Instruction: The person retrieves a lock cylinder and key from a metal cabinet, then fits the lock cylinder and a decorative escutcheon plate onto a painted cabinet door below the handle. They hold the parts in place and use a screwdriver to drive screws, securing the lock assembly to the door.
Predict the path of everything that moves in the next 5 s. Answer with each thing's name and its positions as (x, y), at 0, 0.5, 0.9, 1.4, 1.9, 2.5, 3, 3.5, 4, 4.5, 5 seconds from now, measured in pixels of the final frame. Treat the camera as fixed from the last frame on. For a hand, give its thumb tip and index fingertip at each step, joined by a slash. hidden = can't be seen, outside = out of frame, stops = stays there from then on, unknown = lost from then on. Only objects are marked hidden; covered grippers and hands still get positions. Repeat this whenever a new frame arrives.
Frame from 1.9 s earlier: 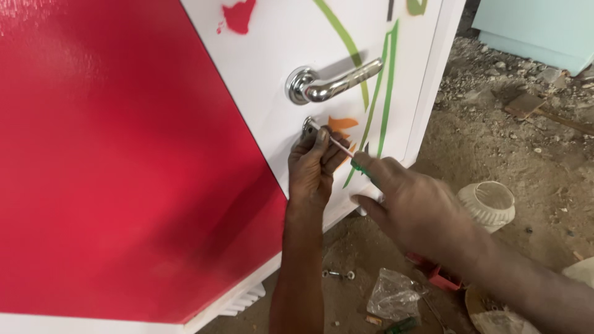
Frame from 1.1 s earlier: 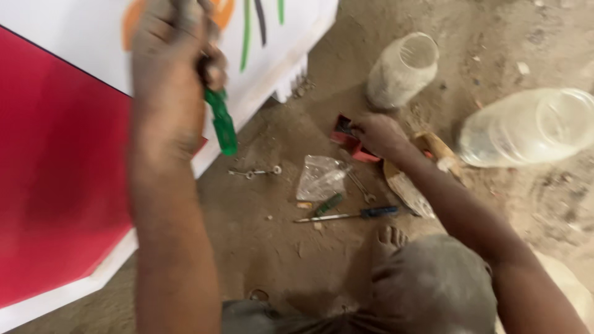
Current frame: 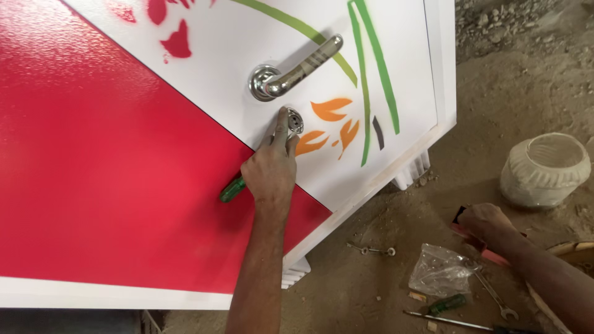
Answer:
long green-handled screwdriver: (237, 186) (237, 187) (223, 174) (353, 174) (359, 141) (359, 139) (356, 136) (346, 135) (345, 142) stops
left hand: (296, 139)/(281, 109) (297, 137)/(284, 108) (298, 138)/(286, 106) (294, 136)/(315, 125) (306, 114)/(301, 101) (302, 112)/(300, 100) (288, 121)/(275, 108) (307, 120)/(284, 92) (311, 114)/(291, 94) (315, 111)/(289, 95) (313, 119)/(291, 102)
right hand: (465, 240)/(467, 235) (470, 238)/(469, 227) (457, 228)/(458, 227) (353, 196)/(347, 172) (355, 158)/(356, 138) (365, 142)/(354, 141) (359, 154)/(353, 129) (350, 155)/(345, 135) stops

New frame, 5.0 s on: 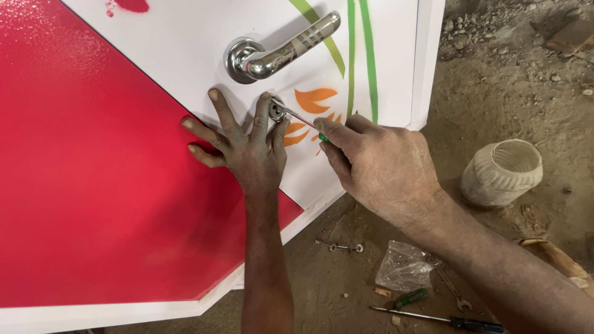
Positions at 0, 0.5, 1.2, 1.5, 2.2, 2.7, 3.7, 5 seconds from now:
long green-handled screwdriver: (321, 134) (321, 133) (402, 259) (446, 316) stops
bunch of metal keys: (341, 247) (341, 247) (341, 247) (341, 247) (339, 233) (354, 209) (292, 119) (288, 110)
left hand: (290, 107)/(266, 85) (288, 110)/(266, 88) (281, 124)/(253, 101) (264, 124)/(257, 119) (290, 119)/(267, 95) (282, 122)/(256, 99) (285, 122)/(274, 100) (292, 107)/(277, 83)
right hand: (329, 149)/(329, 124) (326, 148)/(328, 126) (402, 268)/(397, 255) (377, 269)/(373, 262) (326, 229)/(329, 221) (358, 192)/(348, 192) (311, 136)/(310, 122) (298, 119)/(297, 110)

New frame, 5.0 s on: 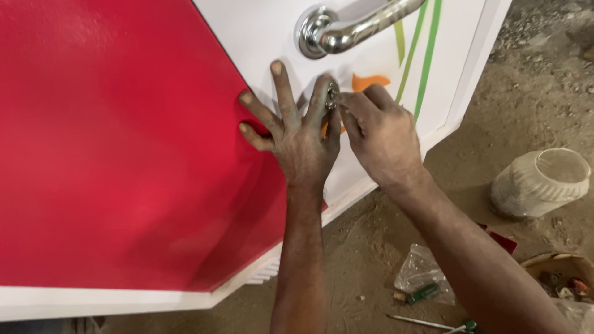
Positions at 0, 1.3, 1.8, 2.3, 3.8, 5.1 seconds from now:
short green-handled screwdriver: (420, 294) hidden (409, 169) (360, 127) (350, 121) (351, 118)
bunch of metal keys: (338, 97) (349, 107) stops
left hand: (339, 95)/(330, 67) (337, 111)/(305, 87) (339, 93)/(324, 69) (336, 91)/(326, 62) (327, 104)/(324, 80) (316, 105)/(326, 83)
right hand: (346, 107)/(346, 98) (414, 286)/(411, 282) (386, 178)/(393, 164) (353, 140)/(361, 124) (354, 136)/(361, 123) (357, 131)/(364, 133)

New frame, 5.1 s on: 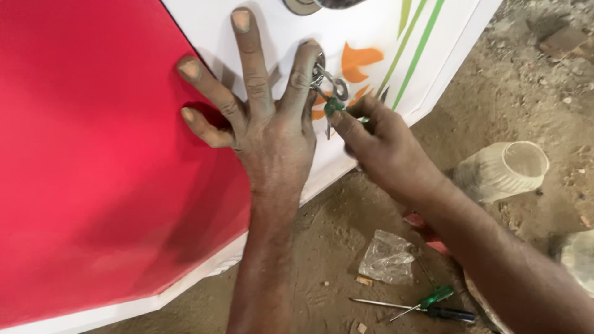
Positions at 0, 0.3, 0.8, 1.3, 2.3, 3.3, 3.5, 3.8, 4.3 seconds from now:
short green-handled screwdriver: (335, 108) (338, 103) (338, 110) (355, 104) (331, 123) (329, 113) (325, 112) (393, 112) (372, 136)
bunch of metal keys: (338, 90) (338, 90) (338, 90) (338, 90) (338, 90) (338, 90) (344, 102) (352, 115) (341, 123)
oval chrome escutcheon plate: (317, 71) (316, 69) (317, 73) (314, 70) (313, 73) (300, 75) (297, 74) (299, 68) (291, 71)
left hand: (288, 84)/(305, 57) (292, 86)/(306, 58) (289, 82)/(306, 57) (293, 91)/(302, 66) (306, 78)/(303, 53) (291, 91)/(288, 63) (295, 92)/(286, 61) (305, 81)/(281, 59) (293, 92)/(285, 48)
right hand: (339, 123)/(346, 125) (338, 117)/(343, 119) (333, 109)/(348, 106) (332, 106)/(338, 103) (345, 132)/(337, 129) (328, 112)/(336, 112) (330, 126)/(332, 127) (384, 134)/(378, 120) (355, 144)/(360, 123)

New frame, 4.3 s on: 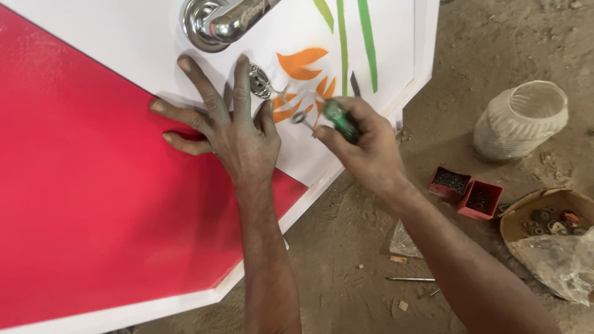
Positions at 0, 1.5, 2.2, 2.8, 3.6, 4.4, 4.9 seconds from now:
short green-handled screwdriver: (338, 117) (331, 147) (287, 113) (283, 112) (293, 114) (289, 105) (314, 68)
bunch of metal keys: (300, 113) (383, 240) stops
left hand: (268, 98)/(246, 65) (260, 93)/(220, 74) (226, 108)/(241, 73) (227, 106)/(243, 67) (268, 95)/(253, 71) (269, 94)/(247, 70) (274, 87)/(226, 67)
right hand: (322, 128)/(326, 108) (332, 161)/(329, 150) (293, 131)/(292, 119) (288, 121)/(287, 106) (295, 127)/(294, 105) (288, 110)/(279, 94) (305, 78)/(300, 66)

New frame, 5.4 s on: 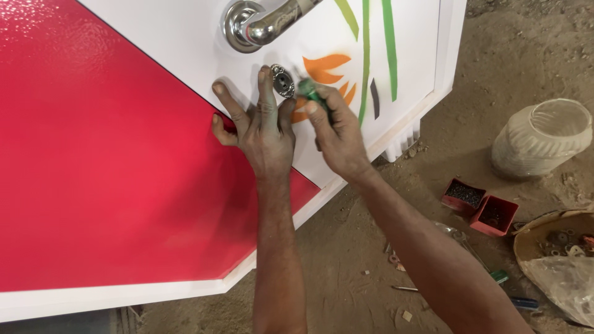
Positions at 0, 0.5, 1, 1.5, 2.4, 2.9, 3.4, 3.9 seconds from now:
short green-handled screwdriver: (311, 92) (336, 126) (313, 122) (312, 116) (308, 118) (306, 116) (301, 116) (299, 117)
oval chrome escutcheon plate: (282, 82) (280, 82) (275, 86) (277, 86) (275, 89) (274, 88) stops
left hand: (290, 91)/(261, 63) (296, 102)/(264, 66) (284, 102)/(261, 75) (288, 102)/(264, 73) (283, 99)/(263, 74) (282, 101)/(263, 75) (285, 98)/(262, 73) (279, 108)/(246, 81)
right hand: (307, 101)/(300, 86) (341, 138)/(341, 126) (319, 134)/(323, 122) (317, 128)/(320, 116) (314, 130)/(317, 121) (309, 131)/(317, 119) (301, 133)/(310, 114) (300, 135)/(312, 124)

